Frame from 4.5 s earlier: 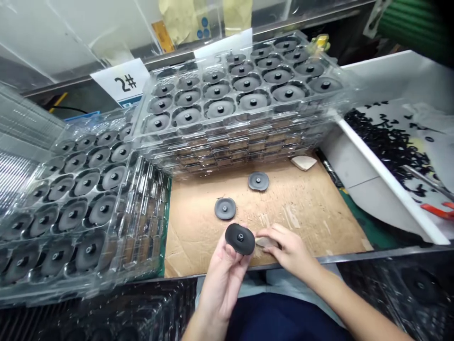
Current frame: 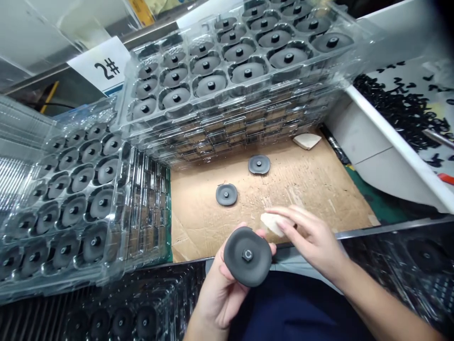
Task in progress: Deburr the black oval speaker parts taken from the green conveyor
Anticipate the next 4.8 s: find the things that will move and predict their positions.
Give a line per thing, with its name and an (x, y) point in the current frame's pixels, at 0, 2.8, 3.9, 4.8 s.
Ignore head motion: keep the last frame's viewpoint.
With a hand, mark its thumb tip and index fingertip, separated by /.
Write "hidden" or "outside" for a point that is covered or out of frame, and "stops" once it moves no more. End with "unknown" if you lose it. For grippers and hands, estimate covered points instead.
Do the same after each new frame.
black oval speaker part: (248, 256) (242, 253) (246, 248) (244, 241)
cream wedge-shaped pad: (274, 224) (246, 236) (243, 224) (250, 260)
left hand: (231, 264)/(246, 228) (239, 254)/(242, 218) (246, 259)/(244, 222) (252, 252)/(242, 221)
right hand: (276, 223)/(262, 215) (266, 240)/(240, 248) (270, 251)/(245, 233) (248, 252)/(229, 252)

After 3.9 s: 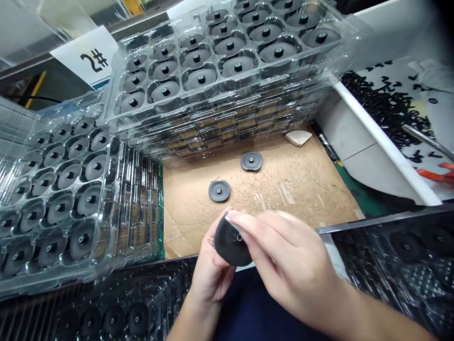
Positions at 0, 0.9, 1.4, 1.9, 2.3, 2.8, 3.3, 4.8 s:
black oval speaker part: (234, 241) (233, 234) (233, 240) (233, 245) (233, 251) (227, 266) outside outside
cream wedge-shaped pad: (231, 217) (238, 252) (237, 222) (213, 231) (259, 218) (212, 242) hidden (255, 259)
left hand: (233, 251)/(233, 216) (240, 245)/(232, 215) unknown
right hand: (256, 242)/(231, 225) (234, 244)/(216, 244) (259, 244)/(237, 239) (240, 232)/(217, 238) (258, 218)/(248, 213) (237, 269)/(216, 257) outside (271, 332)/(259, 332)

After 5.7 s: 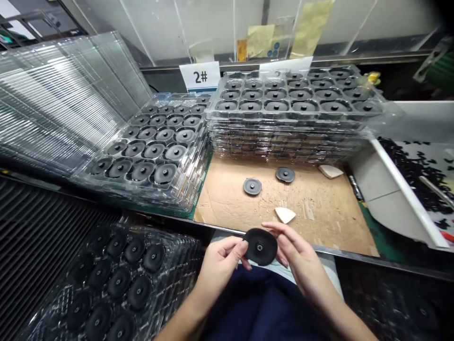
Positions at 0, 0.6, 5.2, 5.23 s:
black oval speaker part: (260, 246) (219, 243) hidden hidden
left hand: (249, 241)/(251, 258) (210, 241)/(213, 255) (292, 263)/(322, 246) (292, 263)/(322, 246)
right hand: (272, 235)/(261, 227) (242, 219)/(240, 224) (292, 266)/(266, 240) (293, 261)/(266, 238)

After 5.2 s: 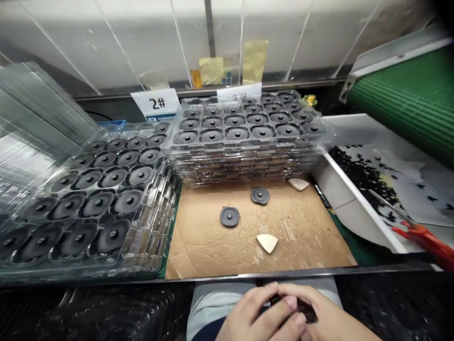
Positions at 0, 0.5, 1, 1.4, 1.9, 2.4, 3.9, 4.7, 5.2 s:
black oval speaker part: (298, 309) (239, 253) (236, 246) (236, 243) (245, 256) (255, 269) (244, 247) (238, 243) (242, 254)
cream wedge-shaped pad: (267, 242) (266, 237) (233, 225) (227, 241) (250, 228) (239, 237) (276, 238) (264, 244) (253, 258)
left hand: (288, 334)/(314, 322) (237, 263)/(233, 240) (228, 248)/(230, 234) (238, 253)/(236, 231) unknown
right hand: outside/(254, 300) (268, 246)/(266, 235) (244, 236)/(233, 228) (245, 254)/(230, 251) (254, 249)/(236, 251) (254, 239)/(238, 239) (272, 238)/(263, 237) (267, 246)/(261, 240) (243, 254)/(231, 259)

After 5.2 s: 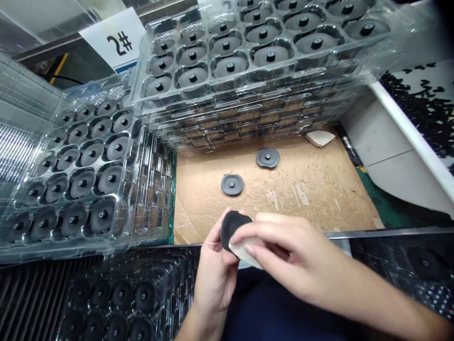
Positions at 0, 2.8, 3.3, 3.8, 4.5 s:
black oval speaker part: (237, 232) hidden (244, 232) (233, 228) (226, 217)
cream wedge-shaped pad: (245, 251) (250, 212) (243, 208) (225, 207) (268, 226)
right hand: (235, 238)/(219, 244) (265, 228)/(238, 237) (257, 214)/(231, 217) (245, 213)/(226, 207) (272, 224)/(264, 221)

